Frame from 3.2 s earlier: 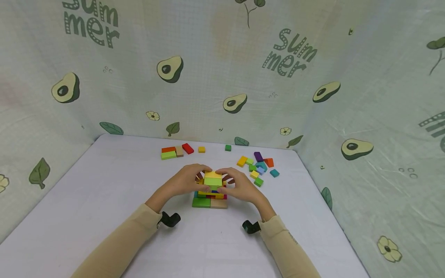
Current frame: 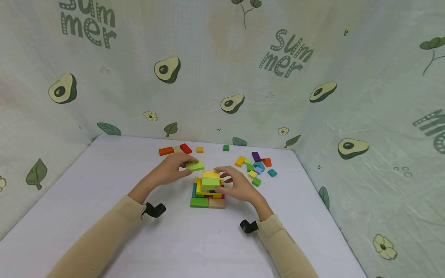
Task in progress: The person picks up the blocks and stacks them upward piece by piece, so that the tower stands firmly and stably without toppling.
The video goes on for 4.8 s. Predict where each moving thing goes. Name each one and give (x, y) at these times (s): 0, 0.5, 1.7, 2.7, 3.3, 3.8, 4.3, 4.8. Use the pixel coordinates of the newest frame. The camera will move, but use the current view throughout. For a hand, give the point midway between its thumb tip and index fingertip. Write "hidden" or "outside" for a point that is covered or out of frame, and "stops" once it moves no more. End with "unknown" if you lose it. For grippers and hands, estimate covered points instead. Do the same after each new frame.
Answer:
light green rectangular block: (195, 166) (202, 170) (211, 173) stops
orange rectangular block: (166, 151) (166, 151) (166, 151) hidden (166, 151) (164, 156) (169, 161) (188, 162)
left hand: (194, 169) (202, 173) (209, 174) (179, 153) (165, 154) (162, 157) (167, 161) (186, 164)

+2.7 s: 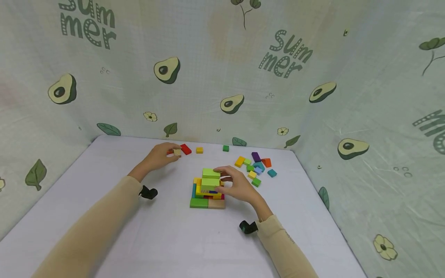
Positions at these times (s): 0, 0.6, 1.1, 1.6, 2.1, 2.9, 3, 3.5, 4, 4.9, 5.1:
orange rectangular block: hidden (166, 152) (164, 156) (169, 161) (187, 163) (205, 176) (206, 177) (209, 180) stops
left hand: (179, 154) (164, 154) (162, 157) (166, 162) (186, 165) (205, 179) (205, 180) (209, 183) (210, 184) (207, 173) (198, 162)

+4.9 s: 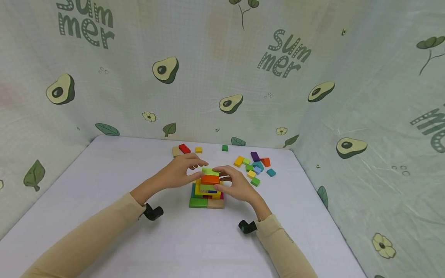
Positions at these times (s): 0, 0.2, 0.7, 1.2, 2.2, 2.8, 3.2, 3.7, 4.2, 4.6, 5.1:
natural wood rectangular block: (176, 151) (176, 152) (176, 153) (176, 153) (175, 160) (176, 161) (185, 160) (199, 164) (206, 169) (208, 170) (211, 171)
left hand: (206, 172) (197, 162) (181, 155) (177, 158) (175, 162) (178, 161) (185, 162) (200, 167) (207, 172) stops

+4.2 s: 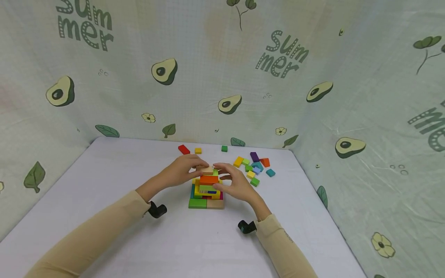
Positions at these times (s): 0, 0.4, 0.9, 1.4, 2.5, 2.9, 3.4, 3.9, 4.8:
red rectangular block: (184, 149) (184, 149) (184, 149) (184, 149) (184, 149) (186, 150) (183, 154) (181, 158) (189, 162)
left hand: (206, 173) (206, 172) (207, 173) (208, 173) (181, 154) (182, 157) (179, 158) (178, 160) (184, 165)

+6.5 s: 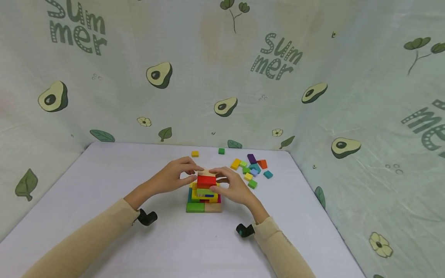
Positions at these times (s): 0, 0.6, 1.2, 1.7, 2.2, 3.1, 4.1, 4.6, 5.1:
small yellow square block: (195, 154) (195, 154) (196, 154) (188, 159) (188, 157) (201, 169) stops
left hand: (199, 176) (192, 158) (193, 158) (188, 161) (189, 159) (202, 172) (203, 172) (205, 178) (204, 179)

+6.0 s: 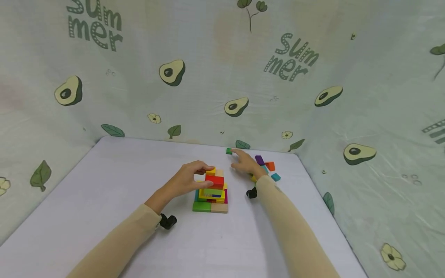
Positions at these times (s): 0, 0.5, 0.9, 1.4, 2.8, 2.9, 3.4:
small dark green square block: (229, 151) (229, 151) (229, 155) (229, 158) (223, 171) (221, 172) (219, 172)
right hand: (231, 158) (229, 159) (229, 160) (231, 163) (225, 173) (223, 174) (221, 175)

